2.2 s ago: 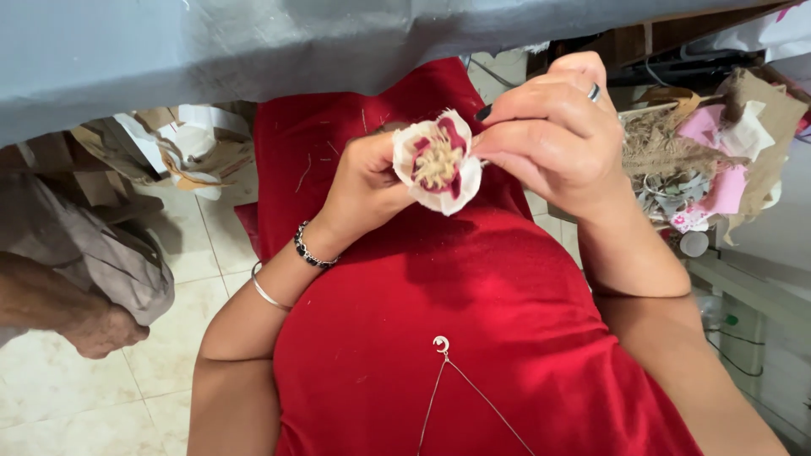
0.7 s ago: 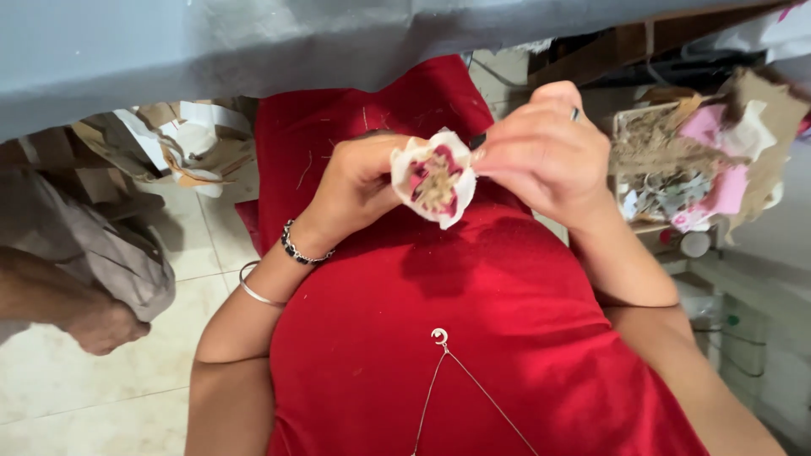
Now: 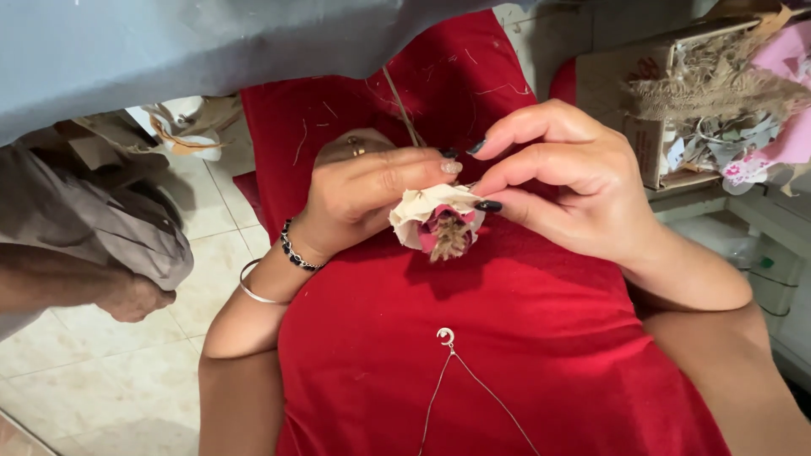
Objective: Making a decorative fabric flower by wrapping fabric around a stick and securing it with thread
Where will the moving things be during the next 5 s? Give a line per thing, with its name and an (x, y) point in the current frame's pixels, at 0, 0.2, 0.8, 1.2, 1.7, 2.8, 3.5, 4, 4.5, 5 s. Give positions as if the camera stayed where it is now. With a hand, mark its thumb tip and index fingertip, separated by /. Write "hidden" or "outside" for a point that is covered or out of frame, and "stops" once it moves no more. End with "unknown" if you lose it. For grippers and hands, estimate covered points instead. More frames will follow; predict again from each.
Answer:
cream and red fabric flower on a stick, tied with twine: (437, 213) (439, 213) (452, 222) (458, 226) (461, 221) (441, 198) (443, 171) outside outside (468, 80)
left hand: (426, 187)/(445, 171) (424, 190)/(444, 174) (440, 192)/(456, 175) (444, 198)/(460, 182) (446, 190)/(467, 175) (438, 196)/(441, 153) (448, 189)/(448, 164) (471, 181)/(458, 48) (464, 77)/(464, 20) (449, 168)/(450, 135)
right hand: (487, 196)/(481, 186) (494, 182)/(491, 180) (480, 195)/(486, 191) (470, 214)/(484, 198) (483, 195)/(483, 178) (516, 182)/(500, 193) (519, 192)/(524, 173) (446, 132)/(451, 117) (432, 117)/(431, 108) (454, 121)/(467, 120)

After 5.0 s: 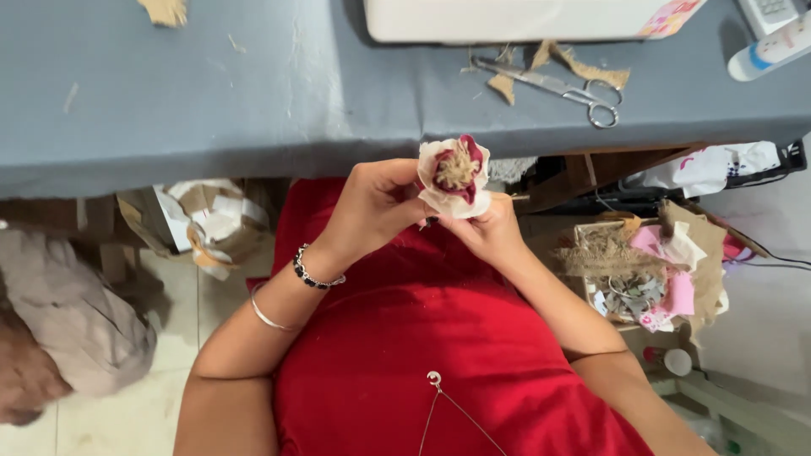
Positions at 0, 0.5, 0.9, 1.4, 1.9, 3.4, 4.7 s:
cream and red fabric flower on a stick, tied with twine: (454, 179) (481, 195) (465, 173) (460, 175) (464, 177) (463, 178) (458, 195)
left hand: (445, 205)/(446, 186) (457, 219)/(461, 197) (450, 205)/(453, 177) (448, 199)/(451, 175) (454, 201)/(453, 183) (449, 202)/(446, 193) (439, 214)/(453, 213)
right hand: (443, 214)/(451, 214) (447, 237)/(451, 233) (482, 208)/(502, 190) (471, 203)/(484, 198) (459, 208)/(471, 206) (442, 211)/(458, 212) (456, 217)/(465, 213)

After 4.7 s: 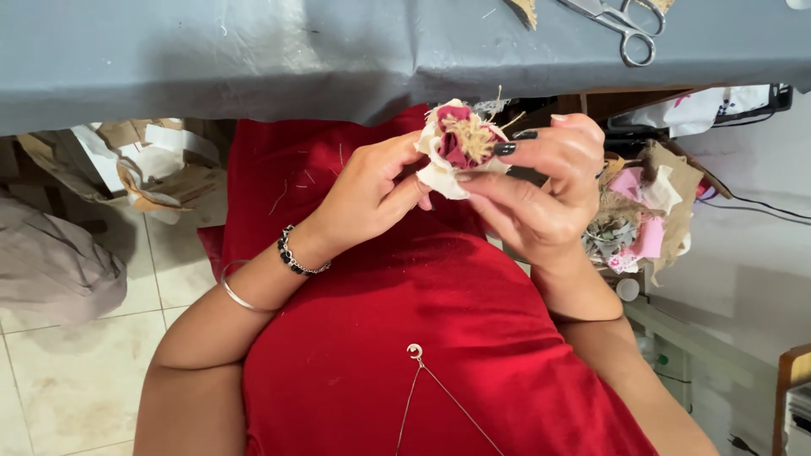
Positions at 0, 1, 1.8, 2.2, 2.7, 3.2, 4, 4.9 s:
cream and red fabric flower on a stick, tied with twine: (457, 149) (451, 181) (436, 214) (442, 226) (448, 219) (447, 223) (444, 193) (442, 211)
left hand: (430, 172)/(449, 170) (434, 180)/(457, 155) (428, 208)/(445, 182) (428, 214)/(451, 198) (439, 217)/(458, 195) (434, 215)/(452, 202) (422, 204)/(431, 189) (429, 216)/(444, 189)
right hand: (456, 182)/(468, 177) (446, 227)/(469, 198) (484, 200)/(478, 181) (465, 208)/(465, 196) (485, 198)/(487, 191) (470, 197)/(476, 198) (471, 220)/(486, 197) (481, 197)/(477, 193)

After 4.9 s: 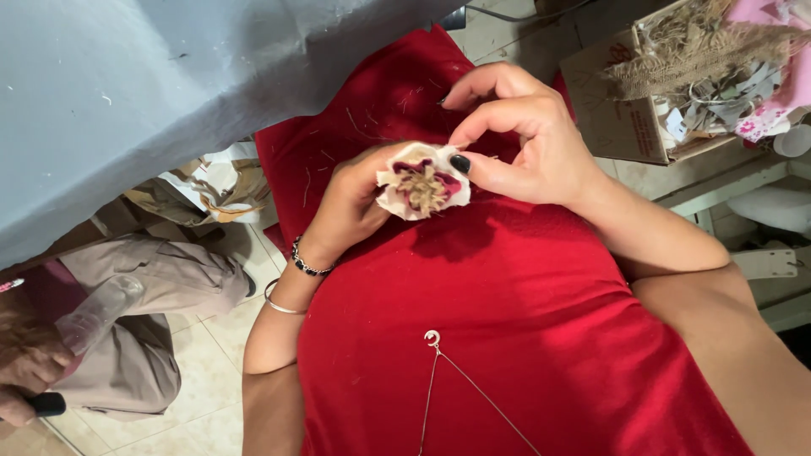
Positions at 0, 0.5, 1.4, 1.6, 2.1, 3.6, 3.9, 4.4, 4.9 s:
cream and red fabric flower on a stick, tied with twine: (422, 180) (411, 160) (332, 69) (343, 68) (335, 34) (325, 42) (313, 62) (327, 73) (319, 75)
left hand: (418, 184)/(423, 148) (404, 172)/(409, 166) (333, 115)/(374, 126) (344, 126)/(367, 129) (366, 118)/(361, 99) (356, 113)/(363, 92) (340, 120)/(354, 119) (354, 140)/(355, 122) (358, 134)/(360, 127)
right hand: (454, 155)/(452, 149) (466, 110)/(461, 115) (382, 166)/(375, 153) (376, 165)/(379, 147) (371, 146)/(379, 124) (372, 140)/(370, 128) (380, 176)/(378, 153) (382, 131)/(373, 109) (387, 80)/(381, 62)

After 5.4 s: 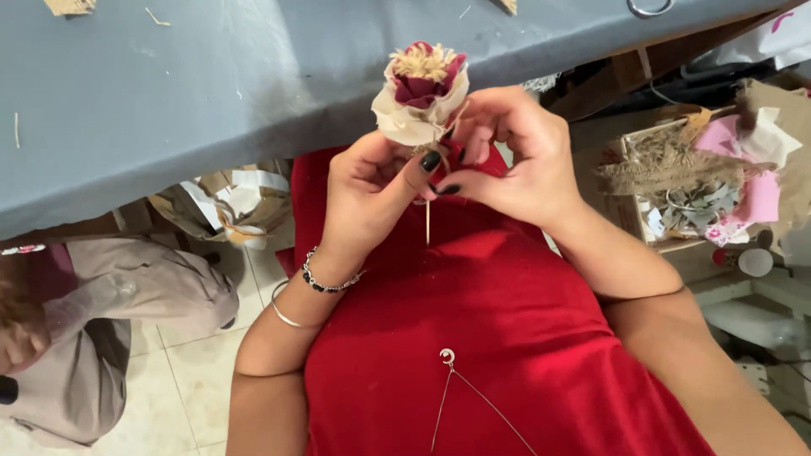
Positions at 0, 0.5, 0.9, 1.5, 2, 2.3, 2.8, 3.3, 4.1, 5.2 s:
cream and red fabric flower on a stick, tied with twine: (419, 108) (423, 110) (422, 111) (429, 109) (424, 102) (431, 93) (426, 97) (434, 115) (421, 95) outside
left hand: (433, 156)/(431, 148) (432, 162)/(433, 146) (431, 165)/(436, 152) (434, 166)/(442, 156) (414, 139)/(402, 110) (408, 134)/(403, 118) (404, 140)/(400, 134) (393, 154)/(398, 151) (382, 141)/(383, 137) (327, 20)/(344, 25)
right hand: (433, 180)/(455, 120) (451, 146)/(455, 139) (444, 153)/(448, 146) (457, 151)/(460, 141) (453, 143)/(462, 136) (446, 142)/(456, 130) (437, 150)/(447, 138) (455, 148)/(469, 143) (445, 136)/(454, 131) (370, 33)/(368, 46)

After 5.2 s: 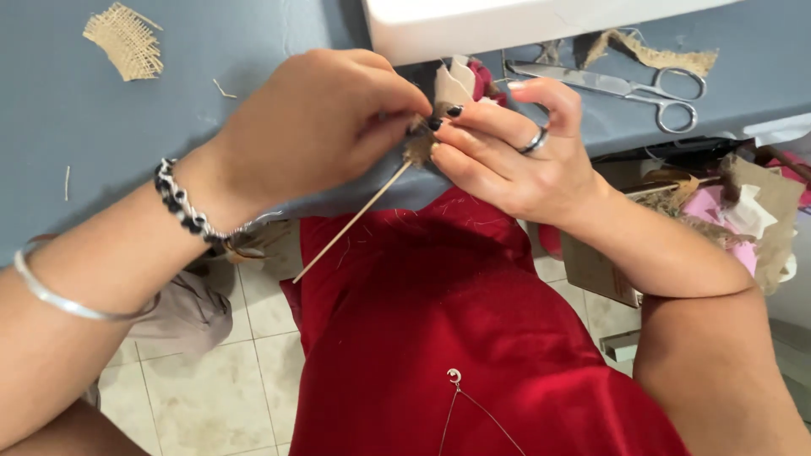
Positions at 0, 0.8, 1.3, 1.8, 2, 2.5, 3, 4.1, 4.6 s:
cream and red fabric flower on a stick, tied with twine: (455, 91) (463, 94) (471, 84) (465, 95) (467, 96) (465, 87) (461, 89) (470, 86) (473, 92)
left hand: (408, 120)/(420, 122) (432, 125)/(421, 159) (420, 160)/(465, 151) (434, 137)/(439, 149) (431, 145)/(445, 150) (439, 135)/(439, 148) (437, 140)/(443, 146) (442, 133)/(446, 147) (445, 138)/(447, 146)
right hand: (446, 134)/(443, 146) (450, 138)/(438, 147) (467, 122)/(460, 129) (459, 132)/(456, 125) (445, 138)/(439, 119) (444, 126)/(458, 119) (442, 129)/(466, 134) (455, 137)/(452, 128) (461, 144)/(469, 138)

